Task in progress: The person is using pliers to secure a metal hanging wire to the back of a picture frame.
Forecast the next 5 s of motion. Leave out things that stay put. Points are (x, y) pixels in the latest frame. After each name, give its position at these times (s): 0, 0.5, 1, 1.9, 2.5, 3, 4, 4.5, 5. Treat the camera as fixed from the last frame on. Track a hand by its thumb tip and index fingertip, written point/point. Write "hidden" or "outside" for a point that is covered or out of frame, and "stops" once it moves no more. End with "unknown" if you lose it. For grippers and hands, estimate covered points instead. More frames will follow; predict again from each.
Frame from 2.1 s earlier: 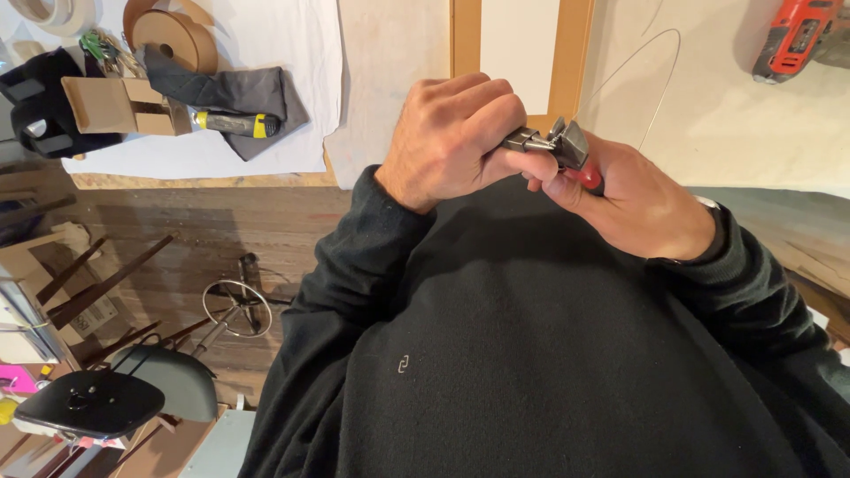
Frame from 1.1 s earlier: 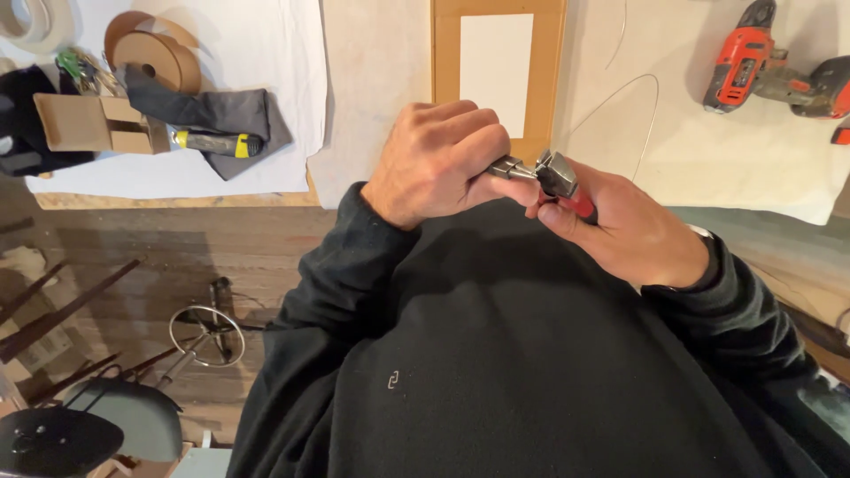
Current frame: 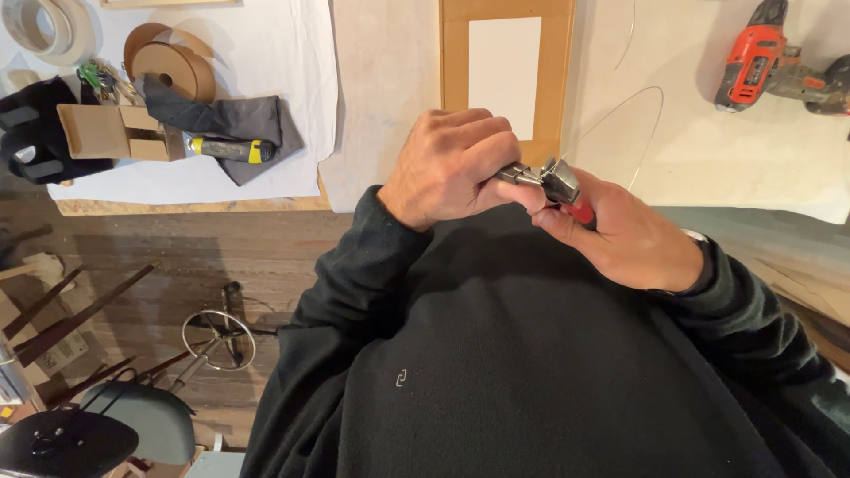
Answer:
large red and black combination pliers: (568, 194) (567, 188) (565, 191) (557, 169) (564, 153) (555, 153) (552, 149) (668, 123) (664, 124)
small red-handled needle-nose pliers: (513, 174) (514, 171) (513, 172) (514, 164) (517, 164) (522, 161) (520, 157) (498, 151) (512, 139)
metal hanging wire: (644, 90) (625, 87) (608, 88) (624, 83) (635, 100) (640, 103) (628, 103) (546, 120) (535, 124)
left hand: (546, 199)/(496, 166) (549, 201)/(503, 167) (546, 203)/(504, 169) (544, 192)/(505, 178) (533, 191)/(521, 186) (541, 174)/(532, 194) (539, 166)/(524, 194) (521, 159)/(504, 190) (538, 150)/(505, 167)
right hand: (538, 215)/(545, 216) (533, 205)/(551, 200) (535, 209)/(545, 201) (513, 179)/(533, 155) (531, 142)/(533, 127) (515, 147)/(538, 122) (517, 140)/(534, 104) (658, 146)/(686, 125) (542, 103)/(552, 104)

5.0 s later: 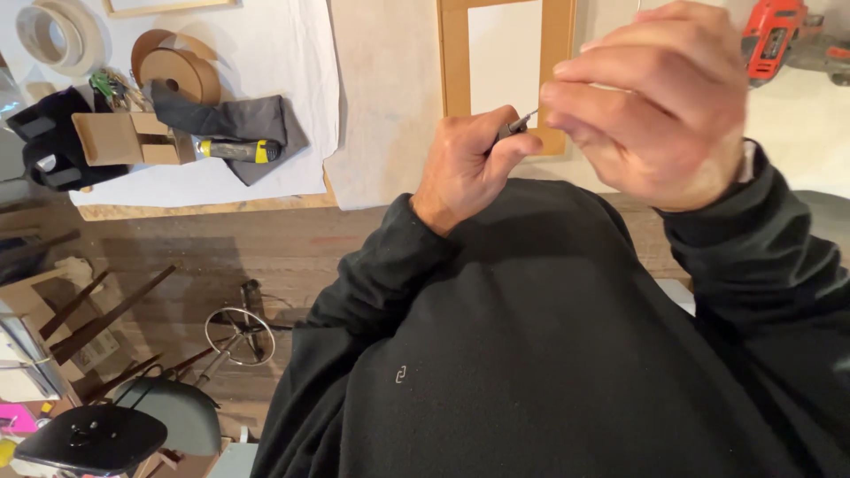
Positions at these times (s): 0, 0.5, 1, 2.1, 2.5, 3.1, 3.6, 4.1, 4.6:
small red-handled needle-nose pliers: (513, 129) (515, 129) (513, 121) (458, 124) (451, 128) (364, 77) (346, 81) stops
metal hanging wire: (535, 112) (534, 113) (541, 95) (466, 103) (449, 109) hidden hidden (422, 125) (474, 116)
left hand: (539, 139)/(507, 157) (546, 141)/(516, 148) (546, 131)/(513, 141) (483, 132)/(455, 129) (464, 136)/(436, 133) (354, 84)/(345, 80) (393, 136)/(399, 133) (416, 126)/(415, 127) (428, 125)/(425, 126)
right hand: (542, 90)/(551, 90) (528, 101)/(541, 100) (554, 69)/(560, 72) (478, 89)/(466, 85) (463, 93)/(454, 98) (529, 91)/(526, 93) (437, 128)/(436, 126) (434, 125)/(433, 126) (519, 116)/(522, 113)

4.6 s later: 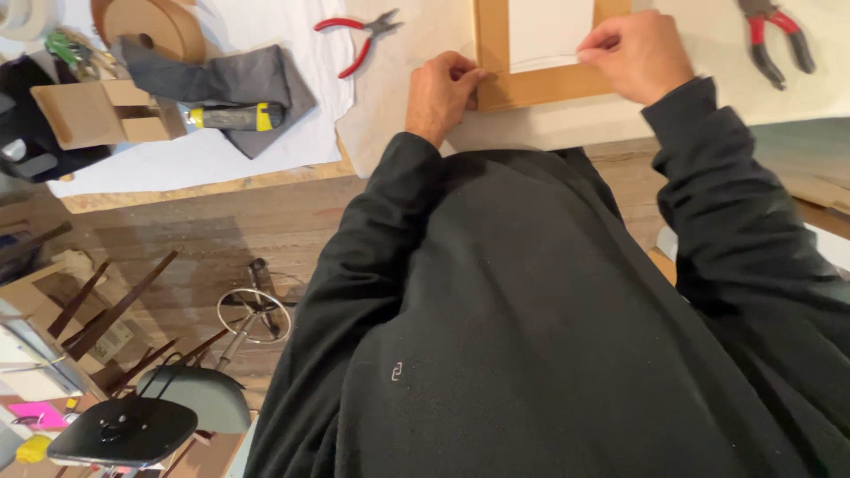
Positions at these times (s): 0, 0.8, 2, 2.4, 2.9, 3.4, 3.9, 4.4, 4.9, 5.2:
small red-handled needle-nose pliers: (367, 32) (367, 32) (367, 32) (367, 32) (400, 27) (573, 105) (616, 76) (615, 81) (613, 86) (610, 88)
metal hanging wire: (534, 61) (573, 51) (513, 64) (394, 60) (379, 49) (372, 107) (442, 96) (445, 110) stops
left hand: (482, 77)/(477, 78) (501, 72)/(494, 73) (501, 67)/(504, 67) (395, 89)/(402, 83) (375, 69)/(377, 66) (539, 59)/(542, 64) (640, 65)/(636, 66) (634, 71)/(636, 81) (637, 76)/(636, 85) (631, 77)/(633, 90)
right hand: (587, 56)/(590, 52) (648, 53)/(650, 56) (529, 54)/(536, 51) (404, 25)/outside (406, 25)/(404, 11) (575, 93)/(557, 97) (619, 87)/(601, 42) (615, 96)/(608, 78) (619, 102)/(621, 77) (624, 107)/(617, 77)

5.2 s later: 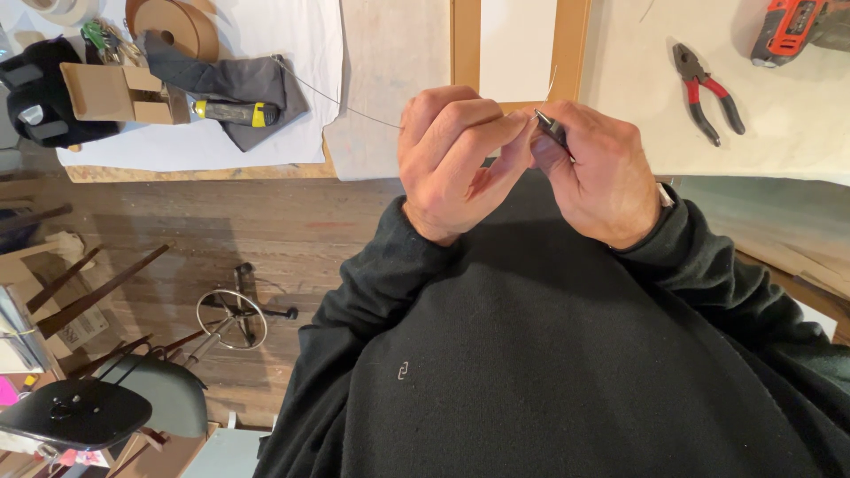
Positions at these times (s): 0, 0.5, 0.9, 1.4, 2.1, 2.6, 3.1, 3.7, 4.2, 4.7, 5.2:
small red-handled needle-nose pliers: (554, 130) (558, 129) (556, 145) (569, 148) (587, 129) (582, 122) (581, 138) (581, 151) (581, 134) (570, 124) (569, 129)
metal hanging wire: (385, 122) (393, 117) (413, 84) (545, 153) (512, 43) (511, 47) (435, 25) (430, 51) (541, 117) (551, 113) (400, 52)
left hand: (528, 114)/(519, 122) (533, 123)/(525, 119) (532, 139)/(525, 121) (537, 125)/(544, 127) (536, 135)/(541, 100) (560, 126)/(541, 110) (571, 126)/(565, 123) (563, 130)/(567, 132) (570, 126)/(557, 112) (546, 101)/(551, 102) (543, 102)/(549, 106)
right hand: (537, 141)/(528, 115) (539, 139)/(535, 114) (537, 153)/(552, 154) (559, 155)/(581, 159) (557, 130)/(563, 143) (564, 138)/(556, 135) (555, 153)/(556, 178) (548, 165)/(549, 182) (552, 142)/(557, 164) (558, 132)/(569, 151) (573, 128)/(564, 171)

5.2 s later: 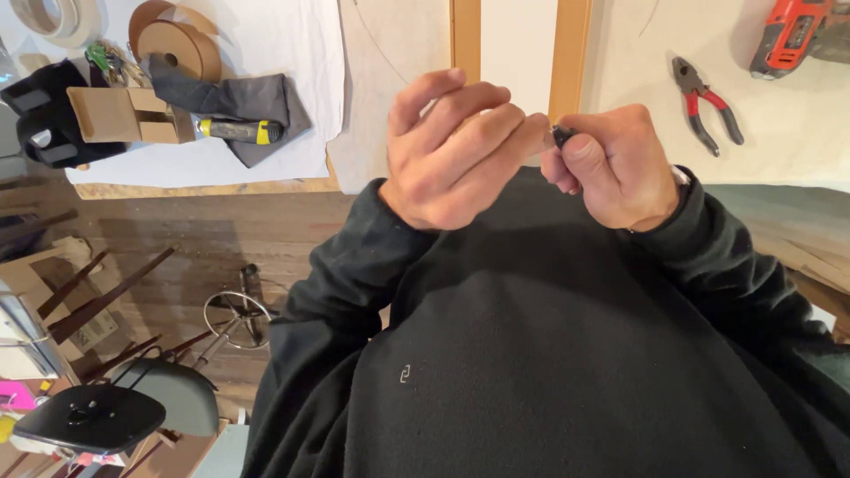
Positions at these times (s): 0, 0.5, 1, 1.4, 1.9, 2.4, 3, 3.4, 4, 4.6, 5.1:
small red-handled needle-nose pliers: (563, 137) (563, 127) (560, 122) (557, 122) (557, 123) (562, 122) (567, 118) (566, 125) (561, 138) (582, 140) (538, 144)
metal hanging wire: (392, 66) (392, 75) (523, 114) (417, 88) (546, 111) (548, 114) (425, 79) (558, 110) (437, 55) (411, 66) (379, 62)
left hand: (534, 114)/(540, 118) (525, 104)/(541, 89) (531, 122)/(531, 110) (536, 114)/(533, 115) (537, 104)/(544, 95) (537, 111)/(536, 100) (546, 121)/(535, 87) (544, 104)/(548, 90) (543, 131)/(543, 124) (546, 125)/(545, 107) (512, 111)/(514, 107)
right hand: (565, 138)/(559, 178) (569, 125)/(551, 177) (560, 121)/(565, 174) (554, 121)/(558, 172) (559, 120)/(559, 175) (564, 123)/(558, 179) (568, 119)/(557, 173) (571, 125)/(559, 182) (559, 140)/(574, 182) (598, 126)/(575, 191) (558, 125)/(524, 186)

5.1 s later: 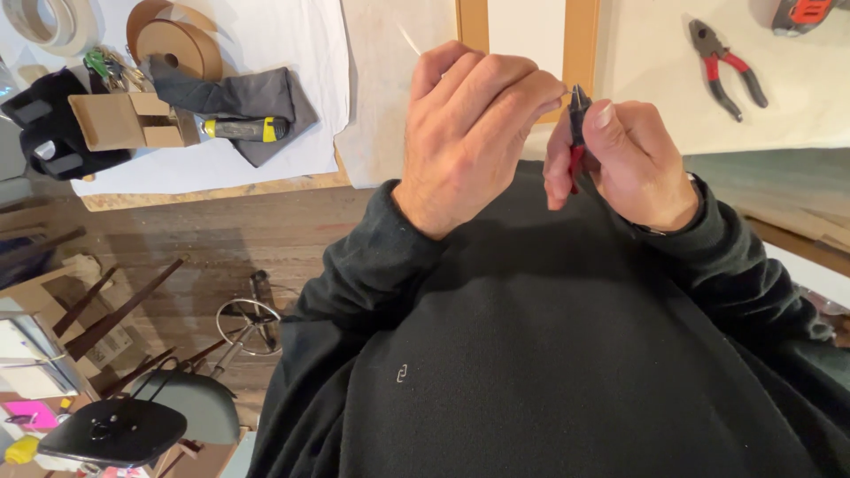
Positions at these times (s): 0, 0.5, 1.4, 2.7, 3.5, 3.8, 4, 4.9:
large red and black combination pliers: (719, 58) (719, 58) (719, 58) (689, 65) (710, 93) (694, 98) (692, 99) (674, 123)
small red-handled needle-nose pliers: (578, 125) (522, 100) (549, 124) (726, 36) (684, 56) (672, 64) (675, 69) (648, 78)
metal hanging wire: (413, 46) (477, 105) (631, 54) (839, 2) outside outside outside (847, 15)
left hand: (554, 90)/(559, 85) (500, 193)/(473, 119) (535, 155)/(556, 91) (729, 48)/(708, 96) (679, 58)/(645, 111) (669, 65)/(641, 116) (670, 72)/(647, 120) (677, 109)/(609, 67)
right hand: (602, 103)/(560, 169) (542, 102)/(499, 143) (645, 97)/(557, 84) (684, 92)/(710, 81) (678, 119)/(687, 71) (664, 110)/(675, 93) (670, 101)/(675, 94) (648, 124)/(641, 109)

